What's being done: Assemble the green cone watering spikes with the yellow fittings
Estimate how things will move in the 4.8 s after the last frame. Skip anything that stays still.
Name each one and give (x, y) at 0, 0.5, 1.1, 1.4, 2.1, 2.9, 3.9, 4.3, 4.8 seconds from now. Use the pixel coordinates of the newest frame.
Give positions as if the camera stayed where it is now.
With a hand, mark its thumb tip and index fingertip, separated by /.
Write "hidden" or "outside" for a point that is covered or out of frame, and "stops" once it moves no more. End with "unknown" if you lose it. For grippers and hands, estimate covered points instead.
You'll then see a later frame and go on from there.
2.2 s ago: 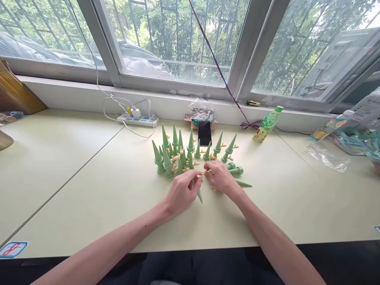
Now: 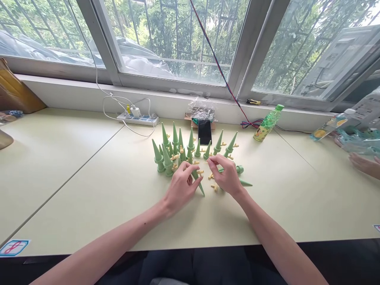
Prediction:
right hand: (211, 161)/(208, 166) (208, 166)/(207, 172) (203, 171)/(200, 173) (202, 171)/(199, 172) (203, 167)/(206, 178) (200, 172)/(201, 174) (201, 172)/(200, 174) (201, 169)/(203, 177) (202, 169)/(205, 178)

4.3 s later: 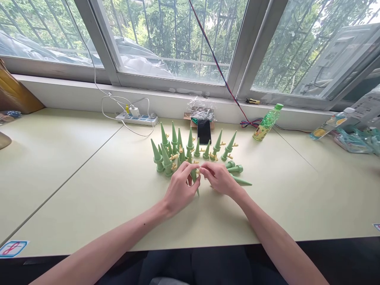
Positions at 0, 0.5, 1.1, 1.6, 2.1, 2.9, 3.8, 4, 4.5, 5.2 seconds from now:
green cone watering spike: (195, 180) (196, 180) (195, 179) (196, 180) (196, 180) (196, 181) (204, 172) (201, 174) (197, 172) (200, 167)
yellow valve fitting: (198, 171) (198, 173) (199, 173) (200, 173) (200, 174) (201, 174) (210, 167) (207, 169) (202, 170) hidden
left hand: (198, 177)/(202, 170) (199, 177)/(203, 170) (198, 177)/(202, 168) (199, 177)/(202, 169) (200, 177)/(201, 168) (201, 178)/(203, 169) (200, 176)/(203, 166) (200, 177)/(204, 171) (199, 175)/(201, 174) (200, 177)/(200, 178)
right hand: (201, 169)/(203, 177) (202, 169)/(205, 178) (201, 172)/(203, 176) (202, 168)/(208, 179) (203, 171)/(204, 176) (203, 169)/(209, 178) (210, 158)/(217, 172) (207, 161)/(217, 174) (206, 162)/(215, 173) (204, 164)/(204, 168)

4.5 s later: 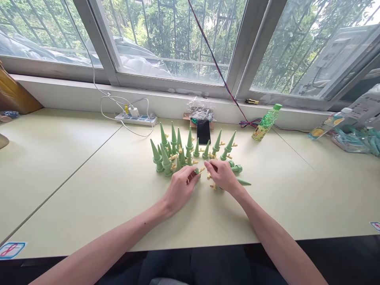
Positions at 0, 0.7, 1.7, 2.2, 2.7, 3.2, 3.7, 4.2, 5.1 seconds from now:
green cone watering spike: (197, 172) (199, 167) (201, 163) stops
green cone watering spike: (242, 183) (242, 183) (242, 183) (242, 183) (228, 175) (209, 164) (199, 174) (196, 170) (198, 179)
left hand: (199, 175)/(200, 174) (199, 178)/(200, 178) (200, 184)/(206, 177) (204, 185)/(206, 189) (205, 188)/(205, 196) (204, 178)/(203, 173) (204, 179)/(201, 172) (200, 173)/(197, 168) (199, 167)/(198, 166)
right hand: (205, 162)/(214, 173) (203, 164)/(204, 168) (212, 157)/(213, 165) (232, 171)/(229, 171) unknown

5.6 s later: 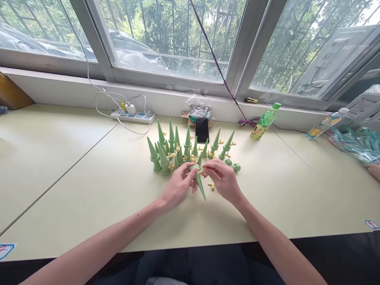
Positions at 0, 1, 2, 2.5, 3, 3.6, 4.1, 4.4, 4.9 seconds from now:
green cone watering spike: (199, 180) (197, 181) (196, 181) (195, 181) (196, 175) (197, 173) (200, 174) (201, 171) (219, 157)
yellow valve fitting: (202, 172) (201, 171) (202, 176) (200, 174) (203, 178) (205, 174) (205, 174) (207, 174) (225, 159)
left hand: (200, 168)/(200, 169) (199, 169)/(197, 168) (201, 176)/(199, 170) (199, 172)/(197, 169) (201, 177)/(199, 168) (194, 166)/(199, 187) (202, 174)/(203, 179) (202, 178)/(205, 174) (197, 168)/(200, 180)
right hand: (207, 169)/(202, 169) (206, 170)/(204, 173) (205, 170)/(213, 183) (203, 173)/(202, 179) (205, 172)/(208, 184) (208, 173)/(207, 180) (208, 171)/(213, 183) (208, 170)/(213, 181) (226, 159)/(225, 169)

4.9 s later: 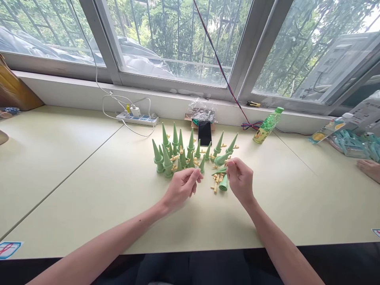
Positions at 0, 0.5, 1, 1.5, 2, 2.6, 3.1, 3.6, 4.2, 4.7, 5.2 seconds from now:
green cone watering spike: (221, 160) (202, 177) (204, 179) (206, 168) (203, 177) (203, 177) (206, 171) (204, 182) (204, 179) (202, 183) (202, 184)
yellow valve fitting: (227, 162) (208, 174) (209, 177) (213, 171) (209, 177) (209, 177) (213, 171) (208, 176) (208, 176) stops
left hand: (200, 170)/(202, 182) (202, 171)/(206, 189) (207, 183)/(204, 183) (199, 169)/(203, 183) (201, 172)/(204, 189) (204, 184)/(208, 179) (204, 174)/(204, 169) (206, 175)/(204, 173) (206, 180)/(203, 175) (206, 175)/(203, 173) (206, 175)/(204, 173)
right hand: (229, 162)/(227, 172) (211, 175)/(210, 182) (212, 174)/(214, 185) (215, 170)/(214, 179) (211, 175)/(213, 185) (211, 174)/(217, 185) (215, 170)/(215, 179) (211, 173)/(213, 183) (210, 173)/(216, 184) (208, 173)/(211, 184) (207, 175)/(210, 186)

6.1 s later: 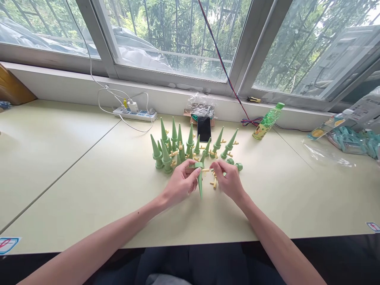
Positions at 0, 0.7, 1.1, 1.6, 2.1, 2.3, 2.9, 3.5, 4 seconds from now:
green cone watering spike: (199, 177) (195, 183) (194, 174) (194, 174) (194, 174) (194, 174) (194, 185) (195, 186) (196, 182)
yellow valve fitting: (205, 170) (200, 178) stops
left hand: (204, 169)/(201, 168) (198, 175)/(199, 170) (206, 184)/(206, 188) (208, 189)/(203, 199) (206, 187)/(202, 197) (204, 184)/(202, 193) (198, 172)/(199, 173) (200, 172)/(200, 171) (200, 179)/(199, 168)
right hand: (213, 164)/(214, 173) (216, 169)/(213, 170) (218, 173)/(212, 172) (216, 173)/(212, 173) (215, 171)/(211, 173) (215, 171)/(210, 173) (204, 175)/(198, 176) (206, 173)/(202, 174) (209, 168)/(206, 168)

